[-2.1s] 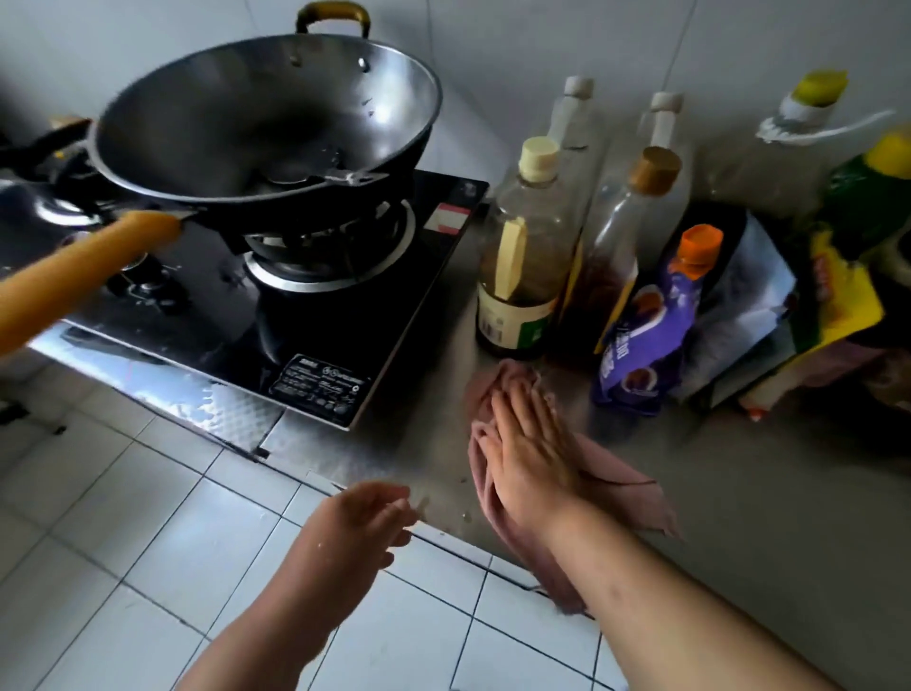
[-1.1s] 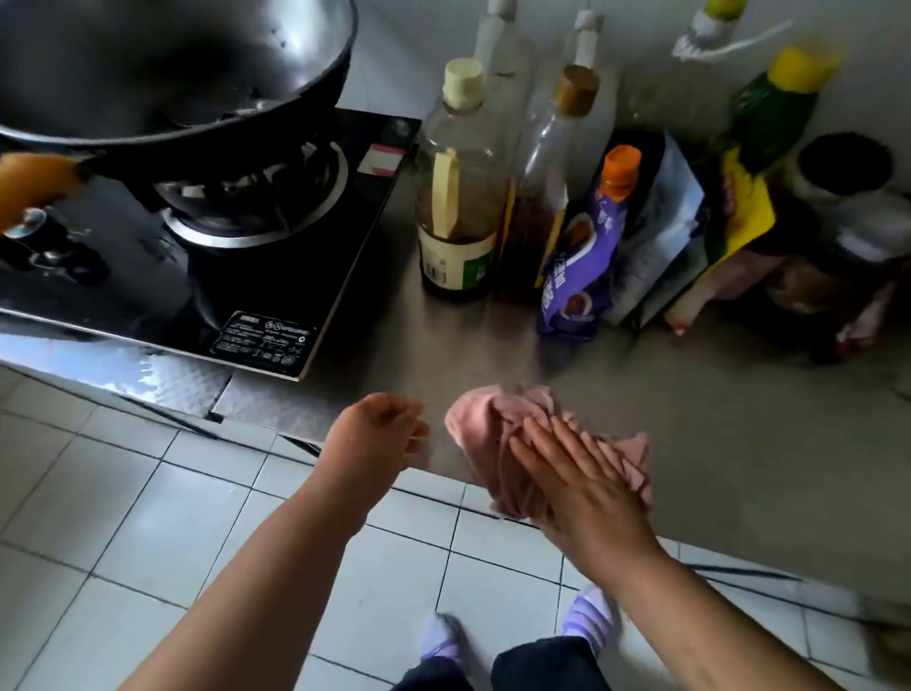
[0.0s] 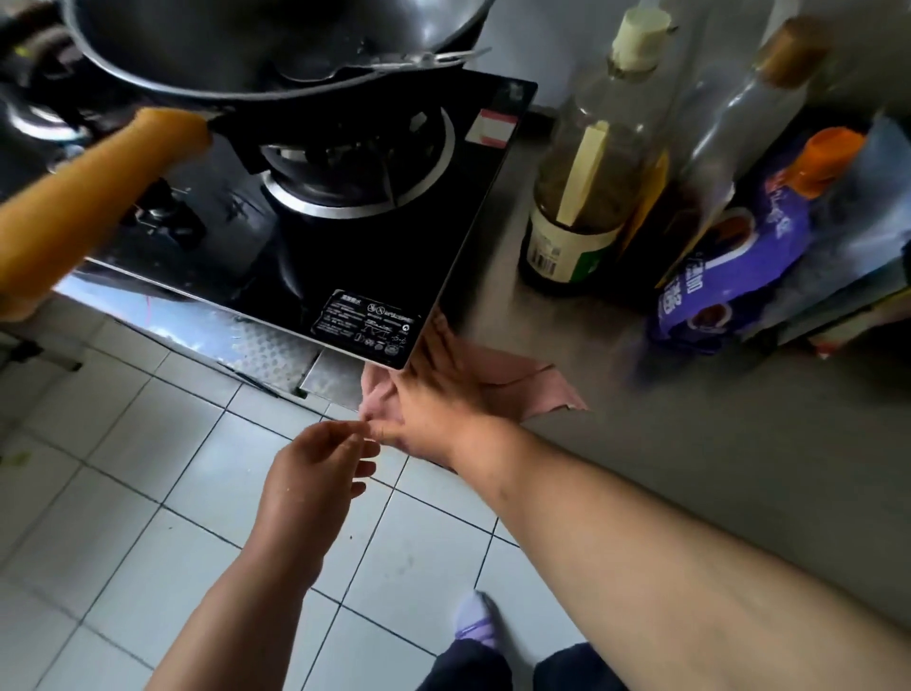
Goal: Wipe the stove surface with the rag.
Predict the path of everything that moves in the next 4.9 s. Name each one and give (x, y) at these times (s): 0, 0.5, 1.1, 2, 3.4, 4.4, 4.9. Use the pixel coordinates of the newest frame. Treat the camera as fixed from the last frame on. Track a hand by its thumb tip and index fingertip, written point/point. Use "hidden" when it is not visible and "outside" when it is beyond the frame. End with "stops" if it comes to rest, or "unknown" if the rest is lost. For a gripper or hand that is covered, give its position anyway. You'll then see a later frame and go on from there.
pink cleaning rag: (477, 385) (583, 439) (789, 497) (640, 479) outside outside outside
left hand: (356, 435)/(376, 430) (498, 421)/(514, 426) (528, 429)/(541, 438) (600, 452)/(624, 460) (880, 433)/(902, 436) outside outside
right hand: (366, 428)/(387, 336) (586, 511)/(568, 425) (735, 482)/(786, 434) (624, 515)/(596, 464) (907, 461)/outside outside outside

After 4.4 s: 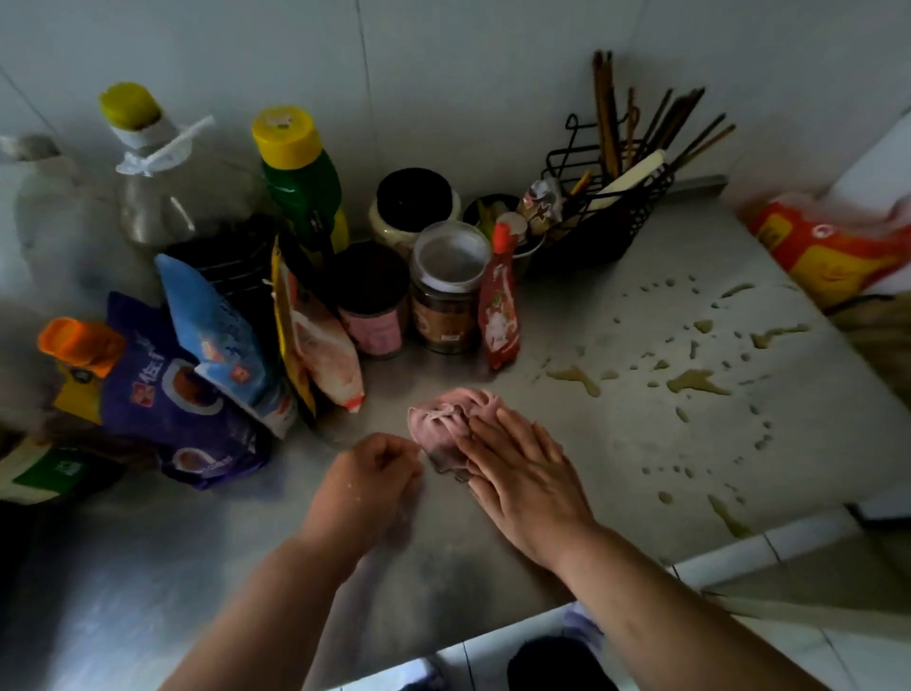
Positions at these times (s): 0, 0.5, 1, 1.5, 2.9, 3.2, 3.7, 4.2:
pink cleaning rag: (455, 427) (542, 396) (571, 375) (518, 332) (537, 352) (487, 444) (573, 362) (612, 331)
red sauce pouch with spout: (498, 303) (495, 301) (467, 319) (364, 397) (381, 365) stops
left hand: (412, 452)/(426, 455) (535, 322)/(500, 335) (478, 339)/(479, 366) (372, 422)/(373, 442) (389, 462)/(398, 483) (410, 441)/(416, 462) (482, 416)/(485, 435) (571, 360)/(572, 372)
right hand: (474, 481)/(463, 427) (563, 440)/(542, 397) (578, 363)/(557, 335) (509, 374)/(494, 363) (527, 387)/(519, 357) (448, 503)/(420, 478) (566, 397)/(549, 362) (590, 315)/(581, 281)

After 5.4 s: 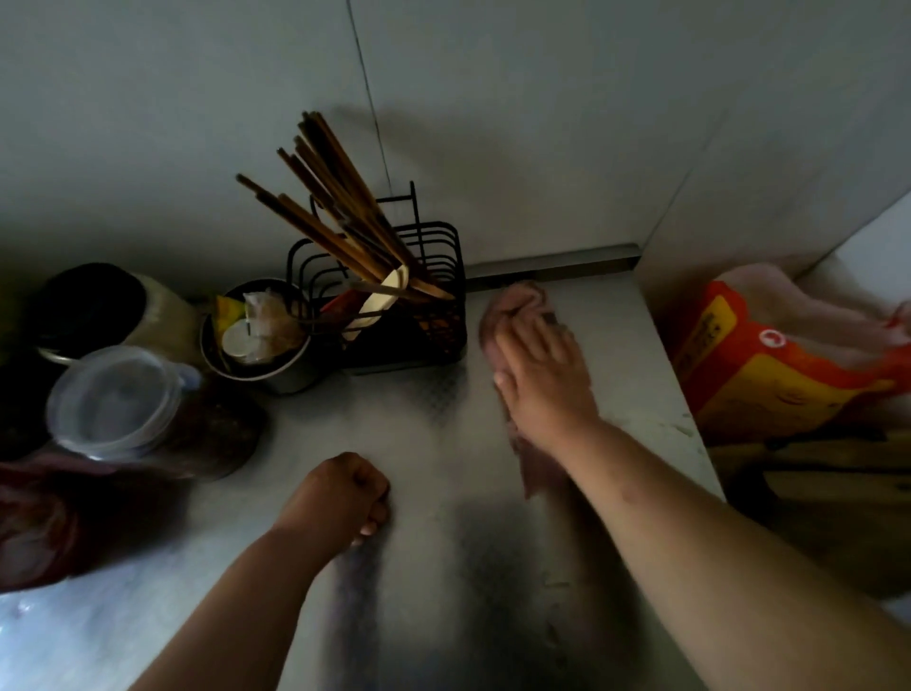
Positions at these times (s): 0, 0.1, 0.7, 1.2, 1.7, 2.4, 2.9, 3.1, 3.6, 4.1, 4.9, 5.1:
pink cleaning rag: (521, 335) (504, 353) (540, 335) (532, 364) (532, 363) (443, 340) (342, 383) (290, 432) (291, 452) (286, 425) (464, 405) (511, 404)
black wire utensil holder with chopsticks: (387, 306) (387, 306) (387, 306) (391, 305) (395, 418) (199, 571) (99, 581) (81, 582) (66, 575) (78, 567) (252, 528) (271, 508)
left hand: (375, 486)/(381, 498) (376, 484)/(381, 499) (394, 468)/(393, 490) (376, 307)/(379, 297) (338, 430)/(370, 415) (118, 606)/(171, 595) (6, 619)/(70, 620) outside/(58, 615) outside/(40, 609) outside/(50, 593) (184, 565)/(233, 561) (216, 536)/(259, 534)
right hand: (499, 372)/(501, 326) (498, 405)/(486, 360) (523, 367)/(529, 323) (518, 409)/(518, 369) (519, 404)/(515, 360) (417, 361)/(430, 316) (333, 433)/(324, 387) (314, 485)/(281, 459) (316, 494)/(281, 477) (297, 470)/(259, 426) (476, 449)/(467, 387) (511, 446)/(520, 378)

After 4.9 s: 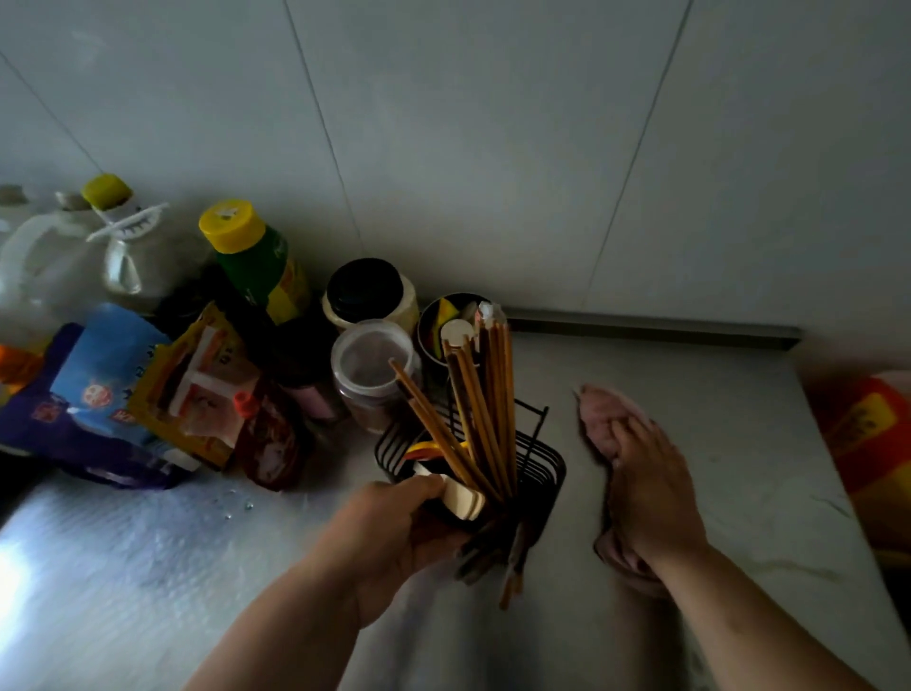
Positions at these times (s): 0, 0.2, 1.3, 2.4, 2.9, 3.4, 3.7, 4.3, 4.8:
pink cleaning rag: (615, 435) (660, 444) (592, 425) hidden (653, 372) (679, 416) (688, 423) (685, 424) (663, 471)
black wire utensil holder with chopsticks: (477, 477) (497, 465) (509, 431) (506, 432) (511, 430) (547, 416) (586, 366) (579, 334) (573, 340)
left hand: (438, 488)/(463, 498) (467, 471)/(492, 480) (470, 402)/(502, 440) (472, 402)/(485, 434) (483, 408)/(486, 435) (511, 401)/(529, 408) (564, 353)/(570, 357) (575, 319)/(561, 340) (509, 496)/(520, 507)
right hand: (621, 476)/(619, 419) (655, 482)/(672, 422) (584, 360)/(579, 325) unknown

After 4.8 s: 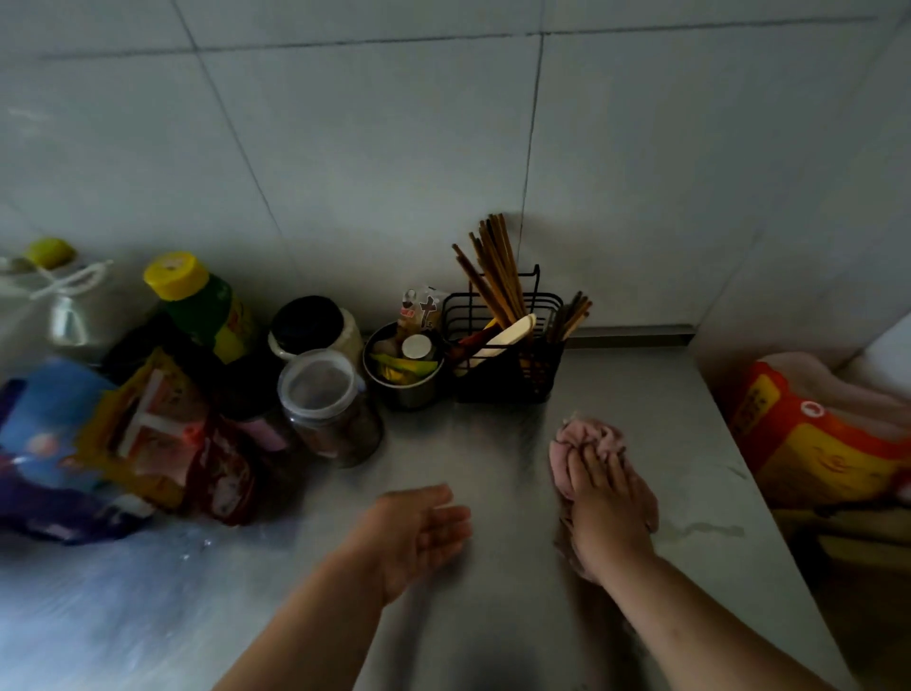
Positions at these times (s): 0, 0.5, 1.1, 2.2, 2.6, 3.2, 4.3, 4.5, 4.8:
pink cleaning rag: (591, 459) (417, 585) outside (423, 610) (554, 554) (665, 504) (587, 602) (503, 607) (389, 642)
left hand: (451, 493)/(462, 502) (283, 632)/(302, 631) outside (305, 633)/(315, 637) (381, 636)/(395, 634) (498, 560)/(512, 560) (323, 663)/(339, 666) (285, 685)/(304, 688) outside
right hand: (572, 493)/(573, 441) (405, 599)/(401, 576) (256, 686)/(320, 664) (371, 657)/(387, 592) (518, 574)/(542, 519) (642, 478)/(674, 439) (546, 605)/(589, 573) (454, 612)/(503, 571) outside/(376, 622)

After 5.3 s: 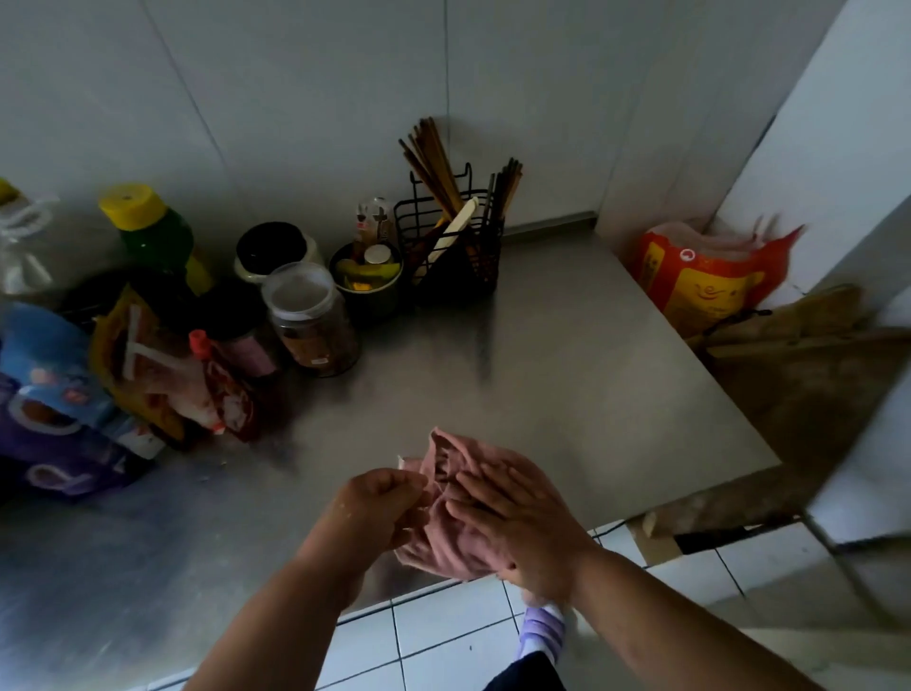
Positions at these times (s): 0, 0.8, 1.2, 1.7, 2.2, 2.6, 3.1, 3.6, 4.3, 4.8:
pink cleaning rag: (463, 502) (659, 430) (691, 399) (632, 363) (614, 313) (526, 300) (359, 458) (594, 412) (306, 442) (58, 569)
left hand: (421, 487)/(434, 492) (485, 440)/(495, 444) (488, 426)/(499, 429) (478, 417)/(491, 420) (468, 375)/(479, 374) (410, 408)/(422, 405) (301, 493)/(317, 490) (317, 509)/(331, 509) (91, 584)/(109, 583) outside
right hand: (496, 571)/(452, 502) (689, 511)/(664, 403) (705, 363)/(691, 361) (620, 369)/(641, 336) (619, 320)/(628, 293) (518, 318)/(524, 292) (356, 495)/(354, 460) (586, 424)/(615, 395) (295, 472)/(321, 436) (30, 631)/(62, 567)

